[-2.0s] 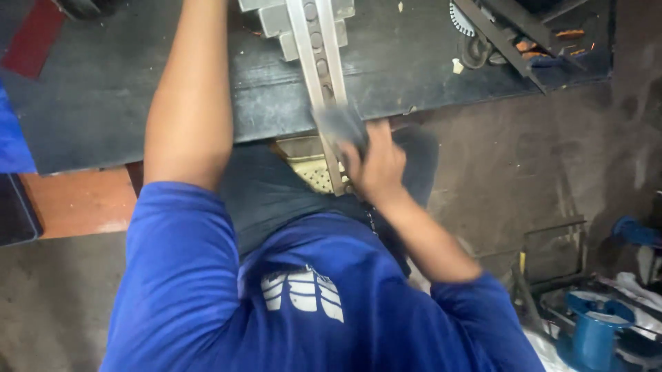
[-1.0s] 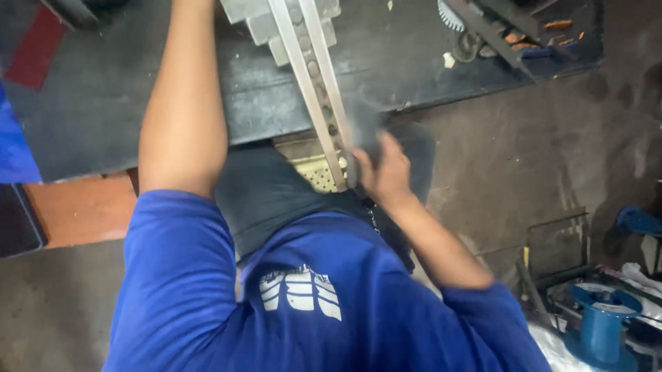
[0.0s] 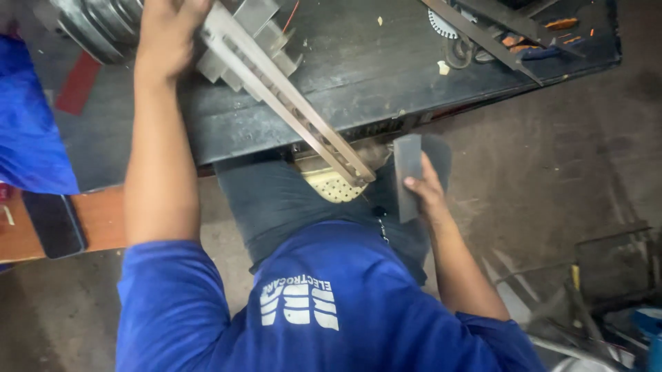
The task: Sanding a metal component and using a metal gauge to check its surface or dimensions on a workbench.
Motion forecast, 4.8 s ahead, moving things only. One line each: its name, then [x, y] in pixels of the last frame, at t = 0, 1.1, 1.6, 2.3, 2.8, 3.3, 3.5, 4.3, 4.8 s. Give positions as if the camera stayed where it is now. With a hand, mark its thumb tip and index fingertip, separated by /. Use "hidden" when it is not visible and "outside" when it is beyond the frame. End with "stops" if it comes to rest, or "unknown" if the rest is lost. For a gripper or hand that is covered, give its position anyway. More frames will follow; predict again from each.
stepped metal form with perforated bar: hidden [246, 66] [238, 57] [235, 55] [236, 57] [231, 66] stops
gray sanding block: [409, 176] [396, 58] [347, 65] [345, 63] [294, 63] [322, 66] [281, 67] [288, 74] [285, 76]
right hand: [406, 179]/[413, 149] [396, 63]/[414, 4] [314, 121]/[306, 54] [355, 96]/[329, 79] [299, 98]/[275, 80] [320, 92]/[297, 78] [285, 98]/[258, 84] [315, 68]/[285, 71] [290, 102]/[264, 87]

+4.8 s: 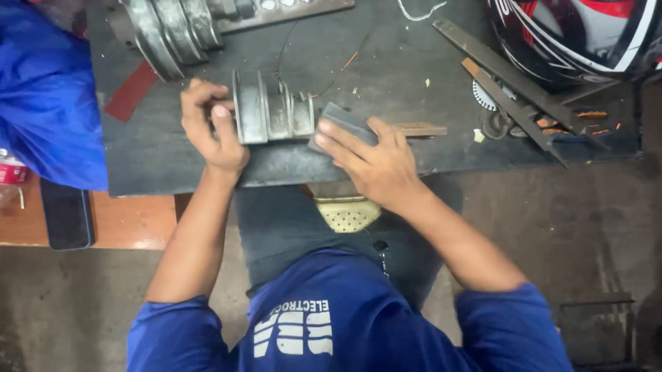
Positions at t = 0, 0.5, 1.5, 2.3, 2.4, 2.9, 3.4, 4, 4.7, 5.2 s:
stepped metal form with perforated bar: [298, 116] [298, 114] [307, 116] [302, 117] [300, 119] [301, 119] [304, 114] [297, 121] [304, 156] [306, 150]
gray sanding block: [343, 131] [342, 127] [393, 134] [368, 124] [391, 132] [455, 128] [449, 116] [445, 134] [436, 140] [415, 148]
left hand: [215, 104]/[223, 92] [213, 102]/[219, 91] [217, 107]/[225, 97] [223, 110]/[223, 103] [226, 109]/[222, 103] [228, 109]/[220, 103] [234, 109]/[222, 96] [230, 107]/[219, 106] [238, 165]/[204, 116] [242, 147]/[233, 102]
right hand: [343, 155]/[322, 138] [341, 151]/[326, 129] [377, 153]/[366, 135] [382, 148]/[364, 126] [391, 146]/[368, 125] [424, 142]/[445, 123] [425, 141]/[424, 118] [424, 157]/[424, 128] [416, 170]/[419, 135] [381, 181]/[393, 133]

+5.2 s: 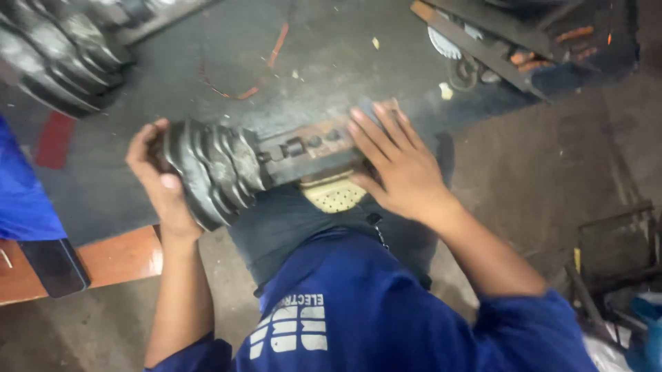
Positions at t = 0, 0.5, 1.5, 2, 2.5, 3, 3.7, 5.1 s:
stepped metal form with perforated bar: [248, 161] [235, 155] [234, 162] [239, 160] [244, 164] [241, 165] [245, 167] [238, 170]
gray sanding block: [372, 126] [369, 101] [340, 100] [373, 130] [394, 116] [340, 137] [336, 130] [339, 136]
left hand: [166, 183]/[150, 129] [161, 183]/[151, 125] [263, 96]/[260, 76] [257, 94]/[256, 78] [260, 97]/[263, 79] [255, 100]/[264, 79] [254, 97]/[264, 75] [248, 97]/[267, 65]
right hand: [344, 170]/[344, 116] [346, 155]/[351, 95] [319, 155]/[330, 98] [358, 167]/[361, 118] [371, 146]/[371, 107] [326, 167]/[314, 137] [326, 154]/[308, 132] [354, 163]/[329, 156]

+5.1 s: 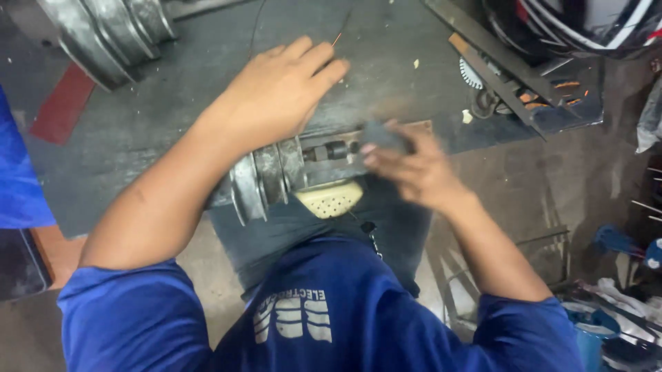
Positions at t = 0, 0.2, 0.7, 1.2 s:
gray sanding block: [386, 143] [421, 140] [425, 162] [400, 163]
right hand: [396, 170]/[374, 160] [420, 160]/[411, 147] [397, 188]/[380, 168] [370, 173]/[359, 163]

